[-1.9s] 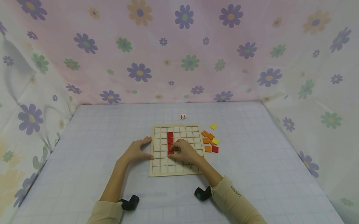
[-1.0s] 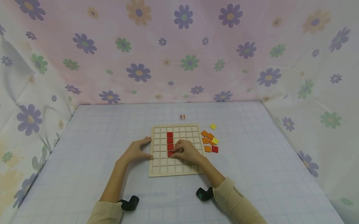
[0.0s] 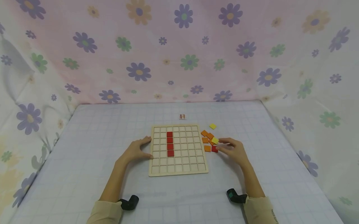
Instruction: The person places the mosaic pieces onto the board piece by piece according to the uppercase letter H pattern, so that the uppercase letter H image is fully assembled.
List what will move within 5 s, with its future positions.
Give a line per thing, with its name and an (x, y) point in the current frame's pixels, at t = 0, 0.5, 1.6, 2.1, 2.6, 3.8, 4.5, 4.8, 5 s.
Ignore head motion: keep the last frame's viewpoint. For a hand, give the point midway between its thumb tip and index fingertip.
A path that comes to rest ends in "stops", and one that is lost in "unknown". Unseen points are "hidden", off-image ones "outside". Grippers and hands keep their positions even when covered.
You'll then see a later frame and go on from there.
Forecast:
red square tile: (214, 149) (214, 149) (218, 141) (221, 140) (219, 143) (216, 138) (181, 149) (174, 151) (172, 153)
yellow square tile: (215, 141) (215, 141) (218, 133) stops
orange square tile: (212, 142) (212, 142) (217, 137) stops
right hand: (222, 145) (220, 150) (223, 143) (225, 140) (225, 142) (220, 140) (185, 150) (178, 154) (176, 155)

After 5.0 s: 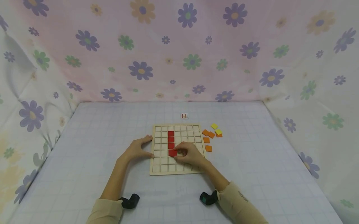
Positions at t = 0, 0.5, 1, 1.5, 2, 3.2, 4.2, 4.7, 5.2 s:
right hand: (177, 155) (175, 157) (174, 160) (175, 160) (174, 160) (172, 160) (173, 162) (173, 161) (195, 147)

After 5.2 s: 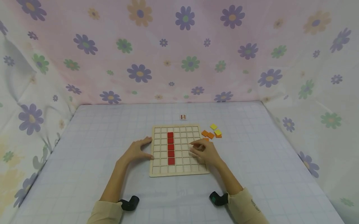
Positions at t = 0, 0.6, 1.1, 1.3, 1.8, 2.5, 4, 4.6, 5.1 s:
yellow square tile: (218, 133) (218, 133) (217, 132) (216, 131) (213, 131) (184, 139) (176, 146) stops
right hand: (194, 148) (223, 136) (221, 133) (220, 133) (217, 133) (189, 141) (178, 147) stops

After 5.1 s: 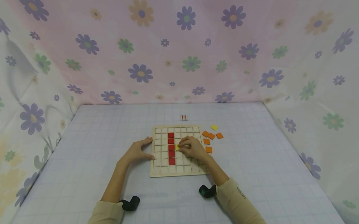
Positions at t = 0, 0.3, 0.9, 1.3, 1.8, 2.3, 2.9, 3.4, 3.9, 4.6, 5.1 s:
yellow square tile: (214, 128) (214, 128) (214, 128) (214, 128) (214, 128) (213, 127) (215, 128) (205, 132) (192, 139) (189, 145) (191, 145)
right hand: (181, 149) (181, 148) (194, 140) (217, 130) (219, 128) (217, 128) (218, 129) (209, 132) (197, 139) (190, 145) (191, 146)

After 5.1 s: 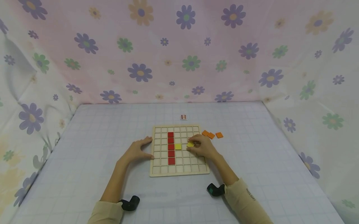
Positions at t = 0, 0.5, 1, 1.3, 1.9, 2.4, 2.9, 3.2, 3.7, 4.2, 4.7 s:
yellow square tile: (191, 144) (189, 145) (184, 146) stops
right hand: (191, 145) (190, 146) (185, 147) (183, 148) (188, 148) (192, 144) (215, 135) (223, 134) stops

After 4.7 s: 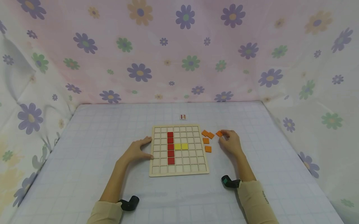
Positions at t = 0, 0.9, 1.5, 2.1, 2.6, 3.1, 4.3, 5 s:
orange square tile: (219, 134) (218, 134) (218, 135) (217, 134) (203, 132) (192, 133) stops
right hand: (225, 135) (223, 135) (223, 136) (221, 135) (206, 132) (196, 134) (194, 132) (209, 129)

